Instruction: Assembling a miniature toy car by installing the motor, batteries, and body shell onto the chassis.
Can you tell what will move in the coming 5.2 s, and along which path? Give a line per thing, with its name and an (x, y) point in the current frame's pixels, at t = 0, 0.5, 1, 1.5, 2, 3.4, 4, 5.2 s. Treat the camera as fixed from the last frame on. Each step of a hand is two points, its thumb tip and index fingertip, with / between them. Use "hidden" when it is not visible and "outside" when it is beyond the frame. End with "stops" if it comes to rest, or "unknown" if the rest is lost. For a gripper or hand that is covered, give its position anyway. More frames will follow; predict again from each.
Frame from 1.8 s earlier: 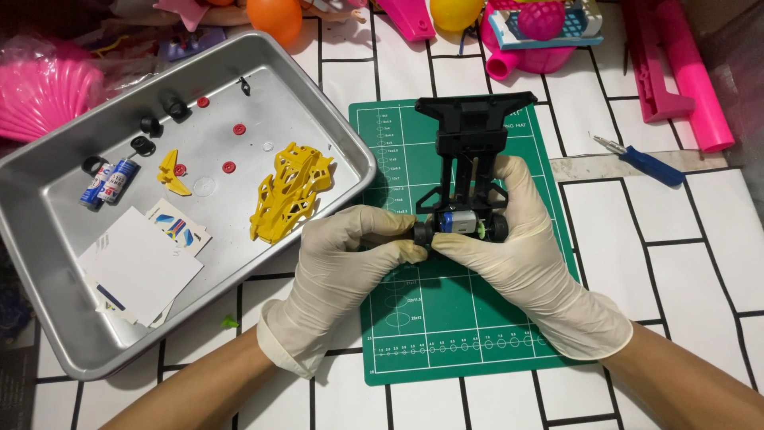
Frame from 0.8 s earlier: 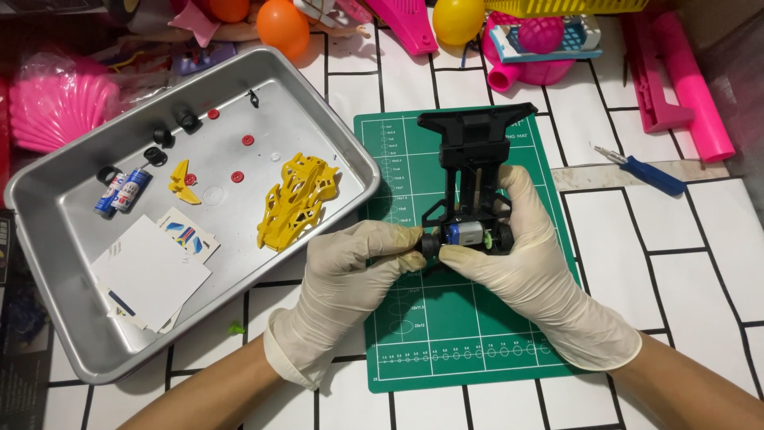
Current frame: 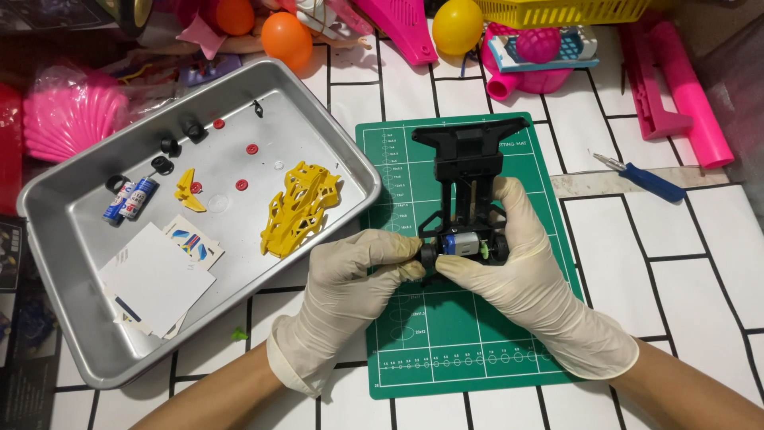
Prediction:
black toy car chassis with motor: (467, 190) (465, 194) (463, 198) (463, 195) (452, 193) (449, 199) (463, 218) (463, 223)
black toy wheel: (427, 257) (428, 258) (428, 259) (429, 256) (421, 241) (413, 242) (425, 256) (430, 262)
left hand: (424, 269)/(416, 253) (425, 269)/(417, 257) (427, 271)/(419, 258) (427, 268)/(417, 258) (433, 260)/(427, 225) (425, 251)/(428, 228) (436, 274)/(431, 252) (438, 283)/(436, 235)
right hand: (436, 258)/(463, 195) (434, 260)/(461, 196) (434, 261)/(459, 196) (434, 261)/(457, 198) (483, 207)/(445, 195) (465, 230)/(441, 194) (465, 212)/(470, 177) (469, 198)/(470, 196)

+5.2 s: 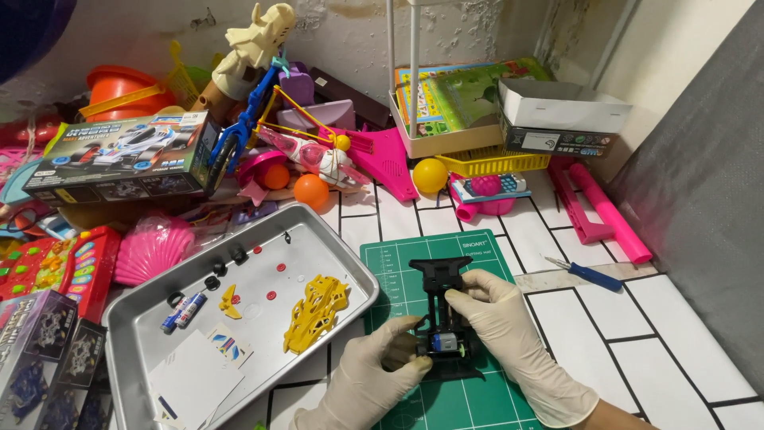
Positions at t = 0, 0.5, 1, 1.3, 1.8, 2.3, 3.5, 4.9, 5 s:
black toy tire: (212, 283) (212, 283) (212, 283) (212, 283) (212, 283) (212, 283) (212, 283) (405, 304) (405, 310)
left hand: (428, 365)/(424, 325) (427, 362)/(422, 319) (428, 360)/(425, 323) (433, 362)/(426, 321) (191, 267)/(202, 261) (195, 279)/(200, 283) (417, 302)/(414, 277) (399, 308)/(409, 292) (401, 318)/(407, 300)
right hand: (446, 293)/(448, 292) (456, 297)/(450, 277) (460, 307)/(453, 287) (462, 304)/(457, 286) (464, 293)/(457, 278) (461, 294)/(457, 282) (446, 308)/(438, 298) (456, 304)/(447, 304) (454, 309)/(442, 299)

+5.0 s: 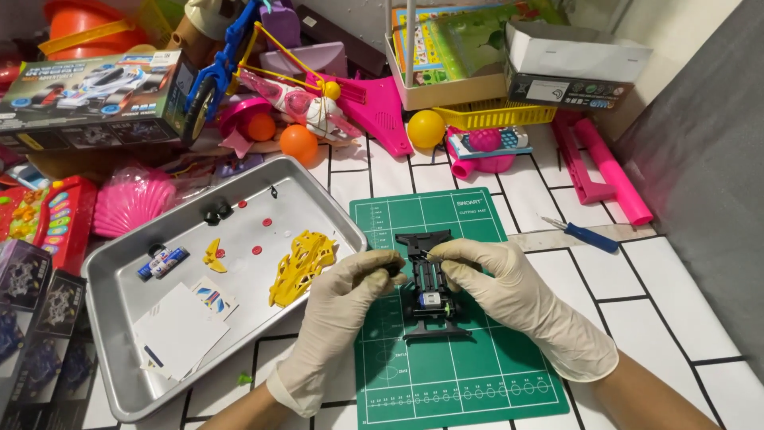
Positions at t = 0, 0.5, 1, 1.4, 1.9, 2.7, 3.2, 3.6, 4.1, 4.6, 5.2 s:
black toy tire: (392, 268) (402, 289) (402, 293) (412, 299) (410, 301) (404, 298) (406, 298) (405, 297) (408, 300) (407, 303) (401, 300)
left hand: (387, 276)/(394, 257) (404, 301)/(404, 278) (405, 305)/(403, 280) (407, 311)/(402, 290) (406, 314)/(399, 291) (404, 310)/(399, 284) (405, 309)/(403, 282) (406, 309)/(406, 283) (406, 310)/(406, 288) stops
right hand: (442, 268)/(431, 258) (430, 297)/(425, 294) (425, 300)/(420, 295) (430, 302)/(420, 307) (430, 303)/(417, 309) (424, 306)/(417, 290) (437, 289)/(427, 292) (445, 291)/(426, 292) (426, 310)/(418, 295) (425, 307)/(413, 309) (428, 297)/(413, 295)

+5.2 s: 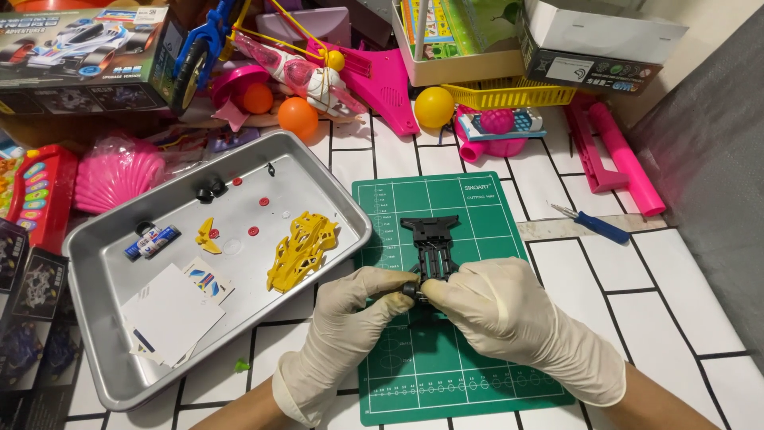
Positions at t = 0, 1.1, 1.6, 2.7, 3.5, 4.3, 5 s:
black toy tire: (411, 290) (414, 305) (413, 304) (417, 298) (418, 281) (432, 266) (427, 281)
black toy wheel hub: (217, 189) (217, 189) (217, 189) (217, 189) (217, 189) (310, 230) (414, 277)
left hand: (410, 300)/(413, 282) (416, 315)/(412, 291) (413, 294)/(418, 296) (420, 312)/(412, 278) (342, 215)/(344, 187) (247, 175)/(252, 160) (413, 292)/(412, 264)
right hand: (439, 288)/(423, 286) (427, 311)/(420, 295) (430, 313)/(423, 298) (434, 302)/(425, 300) (431, 281)/(435, 280) (443, 267)/(442, 267) (432, 285)/(435, 277)

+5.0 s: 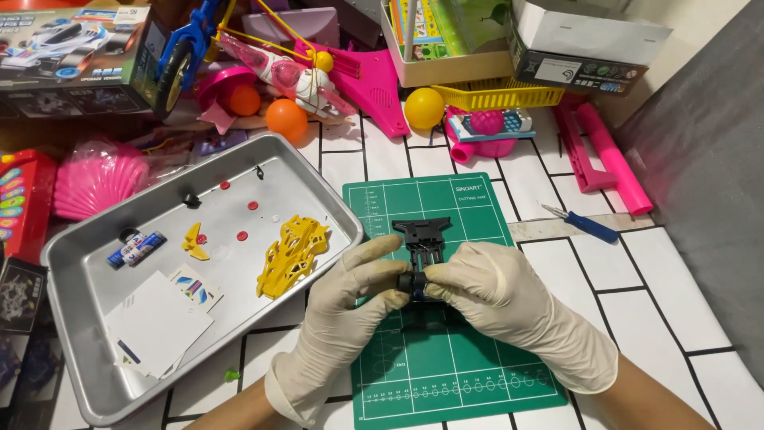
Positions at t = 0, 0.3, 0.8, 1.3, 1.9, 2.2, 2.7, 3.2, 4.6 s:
black toy tire: (419, 284) (417, 292) (419, 293) (419, 296) stops
black toy wheel hub: (406, 282) (404, 291) (408, 293) (409, 297) stops
left hand: (405, 295)/(404, 267) (412, 306)/(406, 282) (411, 309)/(408, 281) (412, 312)/(409, 285) stops
right hand: (424, 288)/(427, 280) (423, 293)/(424, 285) (423, 299)/(426, 292) (427, 302)/(423, 295) stops

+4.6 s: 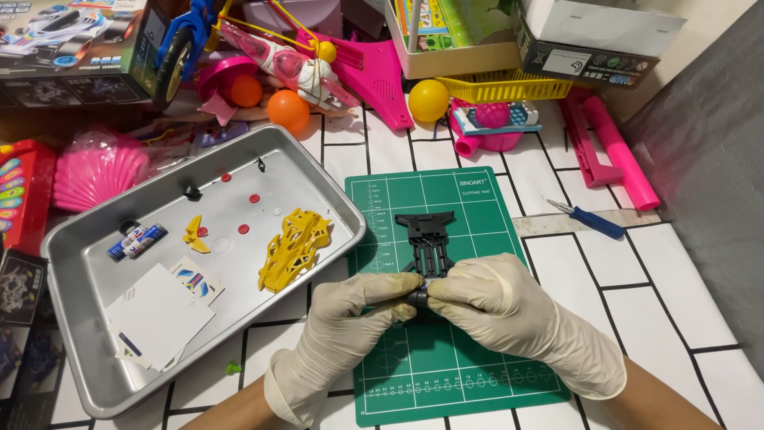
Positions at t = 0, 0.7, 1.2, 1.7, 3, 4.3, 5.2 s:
left hand: (413, 312)/(410, 284) (413, 316)/(407, 292) (412, 310)/(407, 285) (414, 309)/(409, 283) (410, 318)/(409, 296) (406, 312)/(401, 297) (414, 315)/(406, 303)

